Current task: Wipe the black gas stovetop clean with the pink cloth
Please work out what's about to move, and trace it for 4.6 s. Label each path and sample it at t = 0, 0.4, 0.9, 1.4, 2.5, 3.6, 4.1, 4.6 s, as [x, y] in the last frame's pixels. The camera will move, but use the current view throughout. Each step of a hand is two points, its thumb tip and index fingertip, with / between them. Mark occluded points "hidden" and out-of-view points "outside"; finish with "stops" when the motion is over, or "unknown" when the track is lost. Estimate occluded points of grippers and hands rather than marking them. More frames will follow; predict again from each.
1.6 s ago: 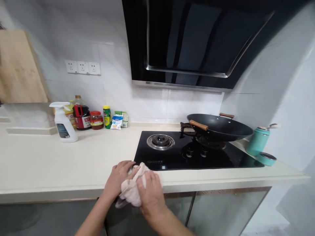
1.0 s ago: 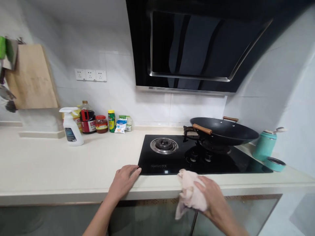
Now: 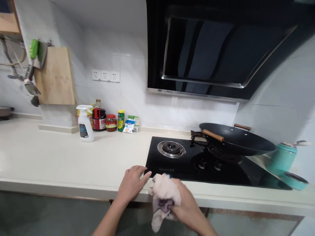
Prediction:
pink cloth: [164, 197] [197, 170] [151, 170] [205, 178] [183, 190] [164, 196] [171, 171] [185, 165]
left hand: [149, 173]/[148, 171] [149, 172]/[147, 171] [143, 165]/[144, 169] [146, 167]/[146, 167] [147, 168]/[148, 170] [146, 169]/[148, 171] [148, 170]/[148, 171] [148, 171]/[148, 171]
right hand: [171, 204]/[165, 184] [188, 173]/[192, 166] [142, 184]/[141, 174] [214, 185]/[212, 179] [189, 207]/[189, 195] [170, 196]/[165, 185] [170, 174]/[170, 163] [186, 164]/[185, 158]

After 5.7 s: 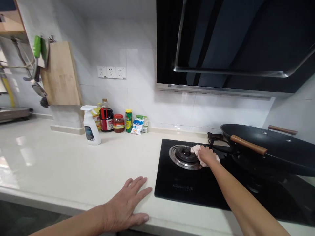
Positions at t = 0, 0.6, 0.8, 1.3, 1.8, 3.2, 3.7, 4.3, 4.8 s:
pink cloth: [203, 155] [181, 149] [174, 148] [179, 165] [211, 169] [195, 202] [167, 172] [167, 143] [175, 186]
left hand: [143, 219]/[151, 190] [145, 222]/[151, 191] [146, 217]/[151, 191] [145, 211]/[151, 191] [146, 209]/[151, 190] [208, 209]/[196, 179] [166, 162]/[169, 157] [172, 144]/[168, 141] [177, 190]/[174, 187]

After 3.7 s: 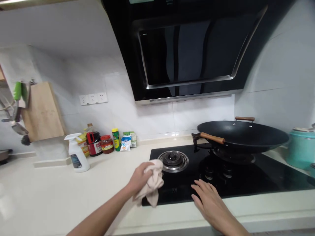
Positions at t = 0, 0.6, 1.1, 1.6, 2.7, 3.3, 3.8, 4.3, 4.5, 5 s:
pink cloth: [153, 182] [155, 154] [160, 193] [176, 205] [107, 210] [195, 235] [178, 234] outside outside [199, 234]
left hand: [149, 172]/[153, 167] [159, 155]/[156, 153] [161, 197]/[160, 195] [191, 221]/[186, 190] [113, 209]/[107, 196] outside outside/[186, 234] outside/[78, 231] outside/[81, 226] outside/[205, 222]
right hand: [193, 196]/[190, 188] [194, 195]/[191, 187] [194, 195]/[191, 187] [200, 185]/[193, 185] [200, 192]/[197, 191] [204, 188]/[198, 190] [203, 190]/[198, 191] [200, 193]/[196, 194] [200, 192]/[196, 194] [203, 188]/[197, 192]

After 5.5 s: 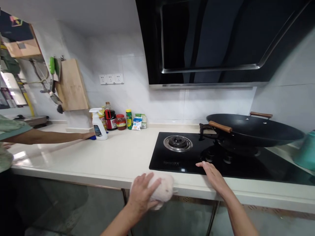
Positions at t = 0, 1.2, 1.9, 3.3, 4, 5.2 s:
pink cloth: [157, 189] [196, 196] [151, 182] [188, 164] [195, 148] [220, 168]
left hand: [158, 198]/[159, 180] [189, 192]/[193, 175] [144, 163]/[143, 160] [141, 162]/[141, 164] stops
right hand: [203, 163]/[196, 166] [196, 199]/[198, 179] [148, 195]/[150, 170] [182, 158]/[182, 154] [188, 143]/[193, 143] [224, 165]/[218, 158]

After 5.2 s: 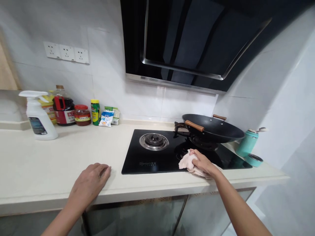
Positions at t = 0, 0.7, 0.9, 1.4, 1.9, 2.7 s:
pink cloth: [192, 164] [213, 161] [208, 156] [188, 146] [175, 138] [161, 161]
right hand: [195, 161]/[191, 155] [217, 161]/[216, 157] [206, 149]/[204, 148] [184, 145]/[186, 142] [170, 141]/[171, 138] [150, 167]/[153, 154]

